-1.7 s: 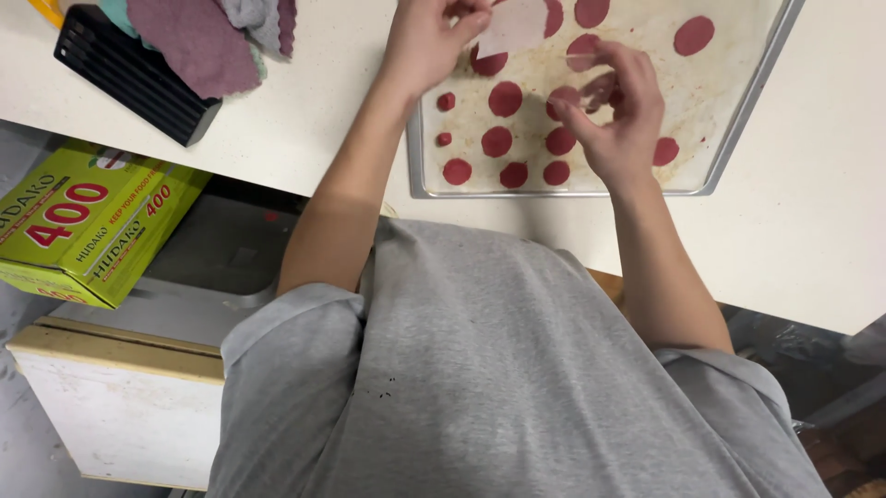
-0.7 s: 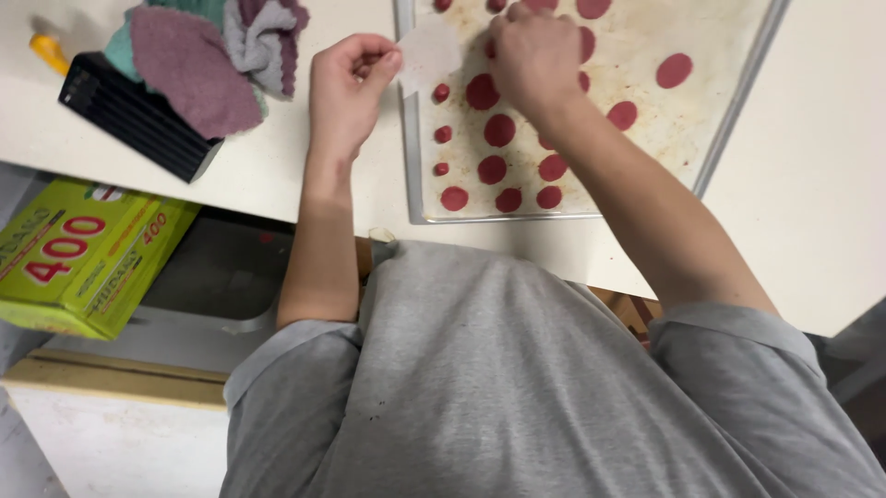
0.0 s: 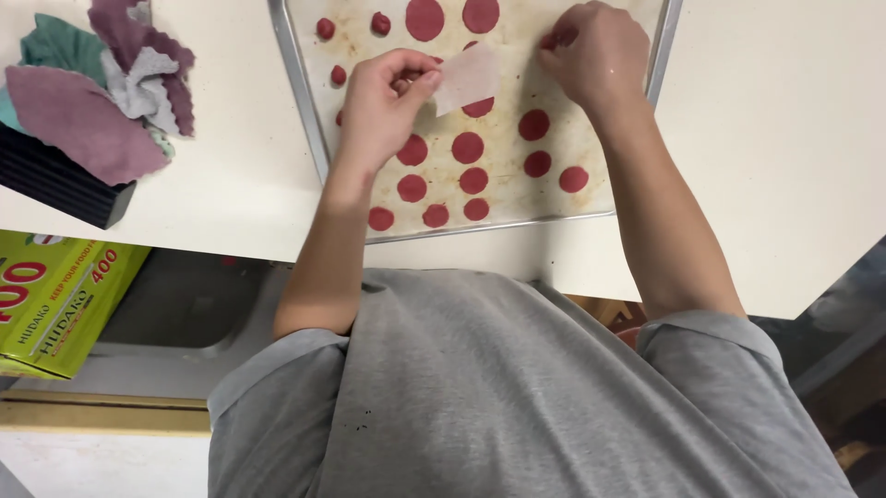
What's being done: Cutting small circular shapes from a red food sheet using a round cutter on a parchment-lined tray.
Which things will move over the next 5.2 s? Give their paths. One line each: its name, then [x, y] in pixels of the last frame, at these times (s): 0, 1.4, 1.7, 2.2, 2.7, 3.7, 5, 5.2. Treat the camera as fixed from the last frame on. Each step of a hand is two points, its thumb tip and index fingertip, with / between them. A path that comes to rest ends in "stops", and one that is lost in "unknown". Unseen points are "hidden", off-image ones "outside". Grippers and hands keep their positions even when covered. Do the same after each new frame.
small parchment paper square: [467, 79] [552, 36] [547, 51] [536, 50] [532, 50] [536, 33] [288, 106] [304, 91]
clear round plastic cutter: hidden [596, 73] [582, 62] [552, 48] [548, 47] [658, 143] hidden hidden
red dough piece: [548, 43] hidden [533, 14] stops
red dough piece: [381, 24] [381, 24] [381, 24] [381, 24] [381, 24] [381, 24] outside [376, 17]
left hand: [436, 76]/[435, 75] [529, 26]/[526, 26] [529, 27]/[526, 27] [522, 28]/[523, 25] [520, 27]/[522, 25] [526, 26]/[519, 31] [256, 114]/[258, 110] [271, 94]/[274, 90]
right hand: [545, 47]/[557, 38] [638, 42]/[630, 19] [548, 78]/[577, 13] [543, 77]/[554, 18] [540, 71]/[546, 22] [628, 155]/[674, 116] outside [373, 21]/[378, 13]

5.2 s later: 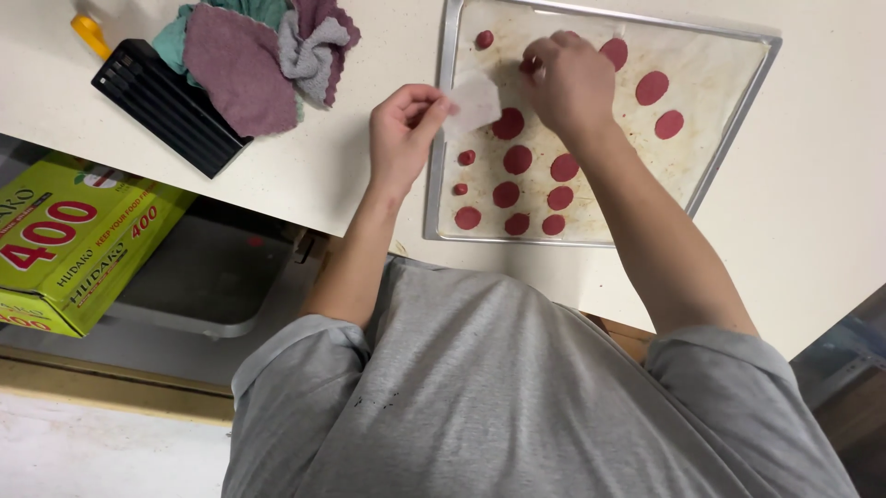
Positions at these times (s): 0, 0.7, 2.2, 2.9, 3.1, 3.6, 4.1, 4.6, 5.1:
small parchment paper square: [472, 105] [521, 60] [523, 69] [523, 66] [512, 92] [483, 155] [381, 189] [433, 189] [651, 191]
clear round plastic cutter: hidden [594, 115] [537, 66] [547, 79] [632, 157] [602, 223] [629, 213] [653, 204] [675, 196]
red dough piece: [530, 64] hidden [541, 93] stops
red dough piece: [479, 94] [479, 94] [479, 94] [479, 94] [479, 94] [479, 94] [472, 88] [620, 141] [643, 161]
left hand: [445, 101]/[445, 98] [517, 46]/[515, 44] [519, 42]/[514, 43] [517, 42]/[511, 44] [525, 62]/[518, 63] [473, 162]/[469, 160] [370, 209]/[370, 203] [420, 205]/[420, 200] [637, 181]/[633, 180]
right hand: [528, 66]/[534, 61] [621, 94]/[622, 80] [528, 86]/[532, 47] [539, 97]/[550, 53] [613, 153]/[649, 120] [618, 207]/[614, 195] [480, 91]/[485, 75] [610, 145]/[616, 141] [689, 181]/[691, 175]

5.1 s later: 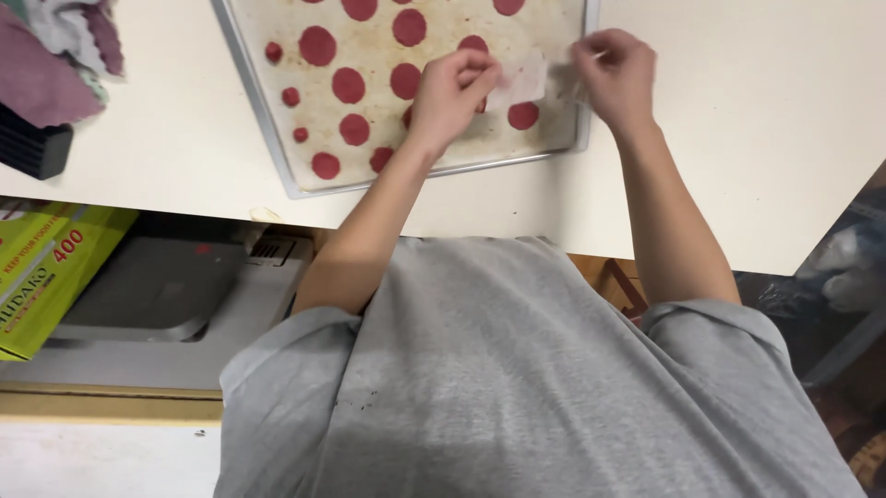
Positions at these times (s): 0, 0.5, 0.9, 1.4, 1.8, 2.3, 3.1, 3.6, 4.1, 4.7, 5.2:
small parchment paper square: [516, 79] [536, 63] [523, 72] [524, 69] [519, 67] [536, 73] [220, 126] [235, 126] [437, 67] outside outside
clear round plastic cutter: [568, 80] [581, 59] [549, 67] [541, 66] [535, 64] [610, 141] hidden hidden hidden outside outside
red dough piece: [495, 48] [540, 64] stops
red dough piece: [291, 97] [291, 97] [291, 97] [291, 97] [291, 97] [291, 97] [291, 97] [314, 98] outside outside outside
left hand: [493, 71]/[494, 72] [521, 44]/[518, 47] [516, 53]/[516, 49] [510, 56]/[513, 43] [511, 50]/[511, 44] [521, 83]/[518, 79] [204, 148]/[202, 148] [215, 146]/[213, 144] [411, 82]/[406, 80] outside outside
right hand: [575, 55]/[579, 49] [572, 62]/[595, 13] [532, 93]/[547, 38] [529, 85]/[537, 43] [524, 80]/[534, 40] [593, 146]/[620, 113] [337, 128]/[321, 95] [321, 108]/[321, 92] outside outside [550, 10]/outside

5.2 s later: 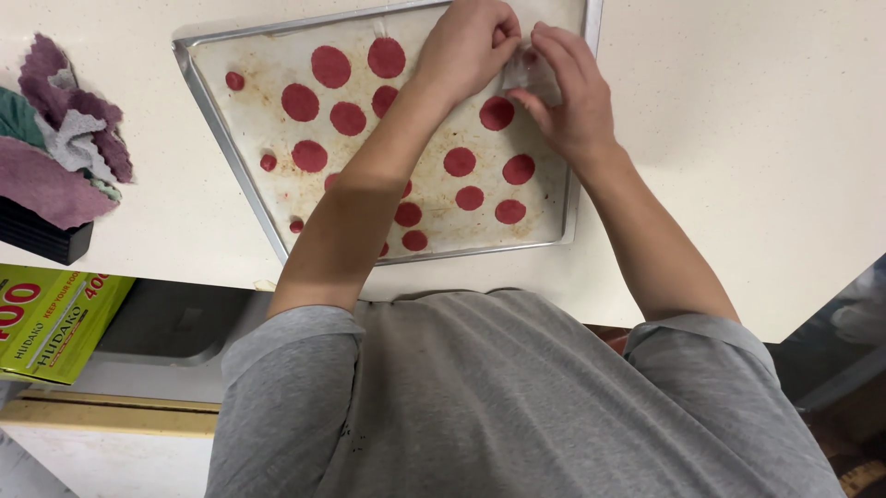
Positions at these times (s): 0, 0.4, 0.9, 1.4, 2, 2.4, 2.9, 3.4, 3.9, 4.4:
small parchment paper square: [526, 66] [525, 66] [524, 67] [530, 51] [528, 24] [523, 41] [364, 90] [160, 231] [191, 201] [245, 170]
clear round plastic cutter: [533, 72] [535, 69] [532, 67] [580, 83] [587, 148] [576, 186] [498, 262] [445, 241] [389, 219] [330, 196]
red dough piece: [296, 225] [296, 225] [296, 225] [296, 225] [296, 225] [296, 225] [296, 225] [296, 225] [256, 178] hidden
left hand: [515, 40]/[510, 39] [514, 40]/[509, 41] [519, 39]/[511, 38] [514, 40]/[509, 40] [510, 53]/[505, 52] [515, 69]/[510, 63] [335, 112]/[338, 105] [138, 241]/[140, 238] [167, 210]/[168, 205] [223, 166]/[221, 160]
right hand: [509, 95]/[537, 36] [510, 93]/[536, 41] [511, 86]/[538, 40] [549, 92]/[591, 41] [571, 153]/[609, 120] [560, 190]/[598, 162] [500, 251]/[508, 231] [261, 230]/[252, 211] [249, 194]/[247, 181] [321, 151]/[310, 147]

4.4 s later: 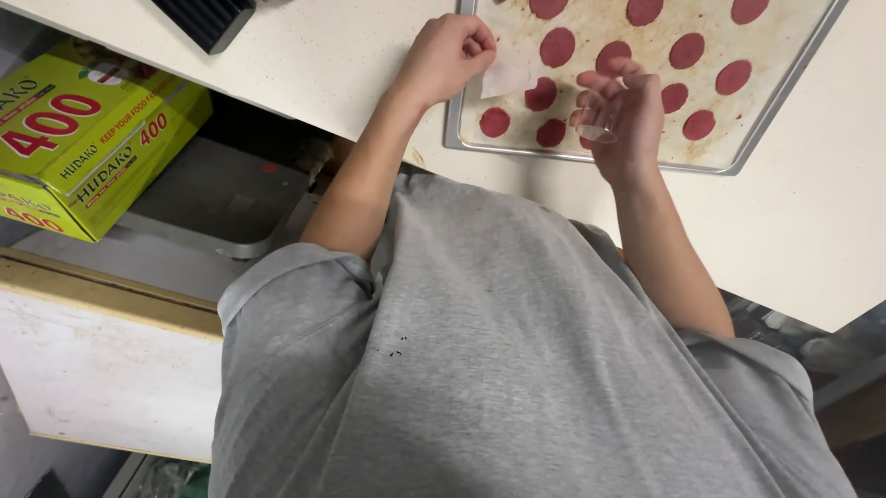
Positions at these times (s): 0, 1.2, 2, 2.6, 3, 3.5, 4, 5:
small parchment paper square: [507, 69] [506, 67] [496, 62] [495, 63] [498, 64] [502, 79] [449, 66] [551, 85]
clear round plastic cutter: [597, 122] [529, 89] [505, 74] [504, 72] [541, 90] [587, 124] hidden hidden
red dough piece: [520, 43] [520, 43] [520, 43] [520, 43] [520, 43] [520, 43] [520, 43] [729, 101]
left hand: [490, 56]/[486, 50] [490, 51]/[493, 33] [485, 51]/[494, 32] [485, 54]/[494, 38] [486, 55]/[489, 44] [495, 88]/[500, 76] [434, 88]/[433, 71] [535, 92]/[541, 84]
right hand: [631, 73]/[612, 66] [502, 108]/[529, 64] [498, 98]/[505, 46] [498, 92]/[501, 51] [517, 101]/[543, 55] [576, 130]/[612, 95] [503, 23]/outside [718, 106]/[730, 91]

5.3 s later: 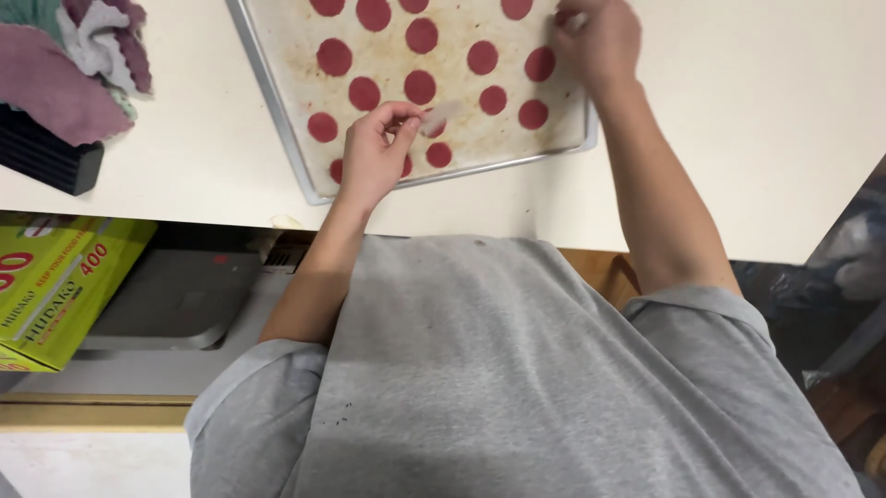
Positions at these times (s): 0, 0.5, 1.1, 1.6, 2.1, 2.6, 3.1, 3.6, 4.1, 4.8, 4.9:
small parchment paper square: [440, 116] [543, 24] [550, 26] [542, 42] [536, 39] [544, 28] [430, 54] [281, 89] [241, 69] outside outside
clear round plastic cutter: hidden [624, 36] [580, 26] [554, 33] [548, 34] [593, 36] [624, 102] hidden hidden hidden hidden
red dough piece: [561, 18] [560, 9] outside outside outside outside outside hidden hidden hidden hidden
red dough piece: hidden hidden hidden outside outside outside outside outside outside [297, 7] [297, 7]
left hand: [418, 120]/[422, 113] [522, 4]/outside [538, 2]/[536, 1] [533, 6]/outside [535, 7]/outside [534, 2]/outside [534, 71]/[544, 63] [277, 115]/[257, 104] [235, 98]/[218, 90] [230, 7]/outside [219, 12]/outside
right hand: [565, 29]/[564, 16] outside [580, 34]/outside [528, 61]/[550, 15] [533, 56]/[555, 31] [563, 56]/[597, 30] [625, 107]/[661, 94] [351, 16]/outside outside [323, 19]/outside [310, 23]/outside

